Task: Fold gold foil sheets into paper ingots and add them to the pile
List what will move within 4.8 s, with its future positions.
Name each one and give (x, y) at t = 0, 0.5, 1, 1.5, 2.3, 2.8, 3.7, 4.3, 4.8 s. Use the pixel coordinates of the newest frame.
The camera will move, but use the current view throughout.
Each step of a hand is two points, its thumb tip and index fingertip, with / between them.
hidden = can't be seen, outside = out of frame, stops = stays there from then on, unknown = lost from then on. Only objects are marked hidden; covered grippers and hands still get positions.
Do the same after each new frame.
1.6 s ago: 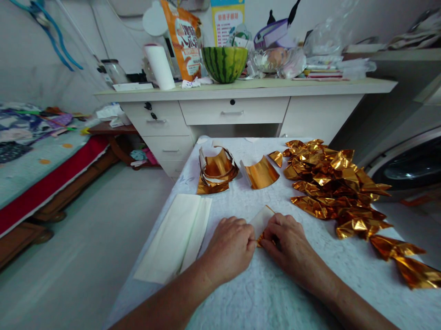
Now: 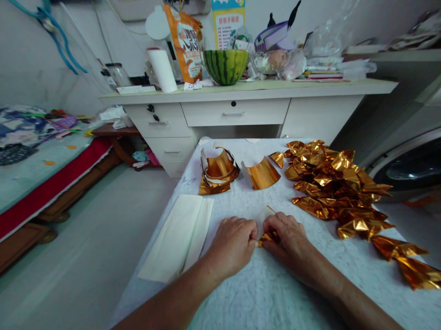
white-backed gold foil sheet: (261, 227) (263, 229) (266, 227) (265, 228) (265, 228) (266, 226) (261, 226) (261, 219) (259, 217)
left hand: (252, 240)/(253, 242) (251, 239)/(254, 243) (260, 243)/(254, 244) (257, 242)/(256, 231) (258, 244)/(260, 226) (256, 239)/(258, 216) (248, 210)/(245, 224) (250, 214)/(252, 208) (254, 224)/(253, 202)
right hand: (268, 241)/(265, 236) (281, 243)/(262, 230) (282, 219)/(279, 221) (278, 224)/(271, 212) (279, 225)/(273, 208) (278, 221)/(284, 221) (268, 236)/(265, 238) (265, 232)/(266, 212) (282, 230)/(272, 210)

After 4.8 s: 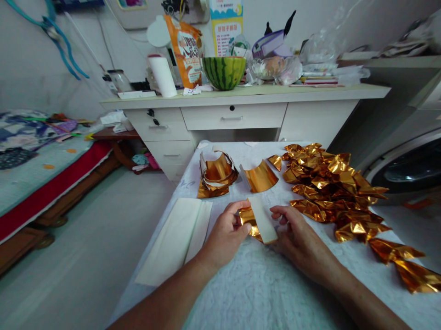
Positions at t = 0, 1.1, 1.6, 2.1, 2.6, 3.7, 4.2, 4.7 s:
left hand: (252, 228)/(251, 205) (248, 234)/(257, 224) (247, 240)/(254, 245) (246, 241)/(251, 247) (250, 242)/(252, 247) (253, 245)/(253, 245) (254, 245)/(253, 245) (254, 245)/(257, 243)
right hand: (280, 234)/(270, 213) (259, 244)/(258, 250) (261, 243)/(259, 246) (259, 240)/(259, 243) (258, 237)/(259, 242) (264, 238)/(261, 243) (263, 239)/(261, 242) (264, 238)/(259, 240)

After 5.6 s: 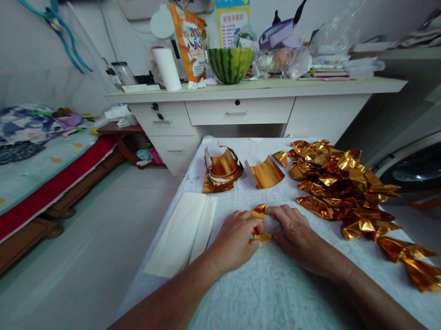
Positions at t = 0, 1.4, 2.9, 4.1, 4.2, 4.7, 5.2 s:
left hand: (260, 241)/(263, 238) (242, 233)/(254, 232) (247, 221)/(257, 219) (253, 244)/(259, 237) (253, 248)/(258, 238) (254, 251)/(258, 237) (252, 242)/(259, 237)
right hand: (278, 233)/(264, 216) (277, 221)/(272, 221) (272, 232)/(267, 239) (266, 258)/(260, 239) (267, 256)/(259, 239) (267, 248)/(257, 238) (266, 245)/(262, 242)

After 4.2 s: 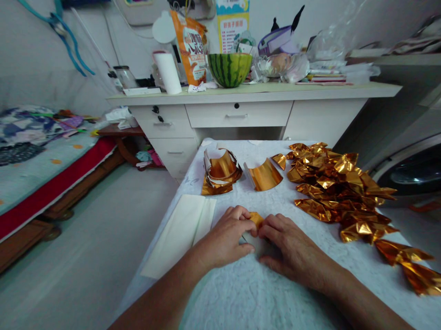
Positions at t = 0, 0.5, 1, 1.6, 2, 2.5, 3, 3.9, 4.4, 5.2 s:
left hand: (251, 251)/(256, 240) (252, 254)/(256, 239) (250, 245)/(257, 239) (254, 245)/(257, 246) (256, 245)/(258, 246) (255, 243)/(259, 246) (253, 238)/(254, 243) stops
right hand: (265, 258)/(257, 242) (265, 250)/(255, 240) (264, 248)/(260, 244) (269, 246)/(263, 248) (269, 243)/(267, 247) (266, 243)/(262, 250) (269, 243)/(265, 242) (266, 239)/(264, 238) stops

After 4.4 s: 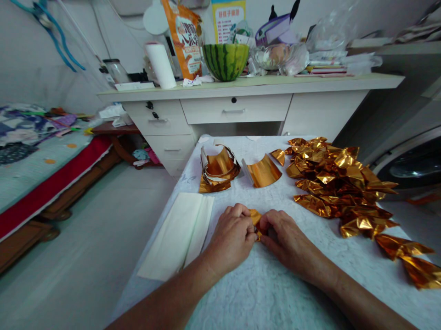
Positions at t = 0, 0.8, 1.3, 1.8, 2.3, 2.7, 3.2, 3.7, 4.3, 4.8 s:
left hand: (251, 233)/(252, 239) (251, 235)/(253, 236) (250, 238)/(256, 234) (251, 237)/(257, 233) (255, 242)/(258, 242) (255, 239)/(254, 240) (254, 239)/(254, 240) (253, 238)/(253, 239) (251, 236)/(254, 230) (246, 236)/(254, 233)

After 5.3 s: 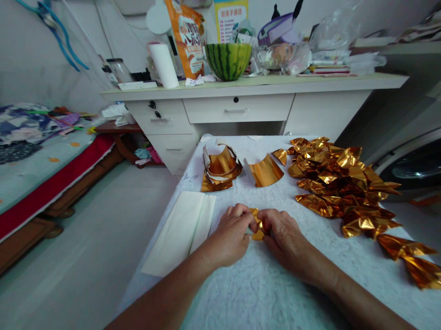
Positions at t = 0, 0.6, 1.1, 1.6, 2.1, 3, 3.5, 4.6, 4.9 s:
left hand: (244, 236)/(256, 233) (245, 232)/(255, 230) (244, 217)/(249, 219) (240, 225)/(248, 226) (235, 231)/(242, 232) (243, 230)/(246, 231) (245, 233)/(250, 240) (251, 232)/(250, 240) (252, 232)/(253, 241)
right hand: (275, 239)/(260, 228) (271, 240)/(264, 238) (276, 230)/(272, 235) (277, 243)/(269, 241) (269, 242)/(265, 247) (278, 230)/(273, 237) (273, 232)/(269, 240) (272, 227)/(269, 235) (274, 232)/(270, 236)

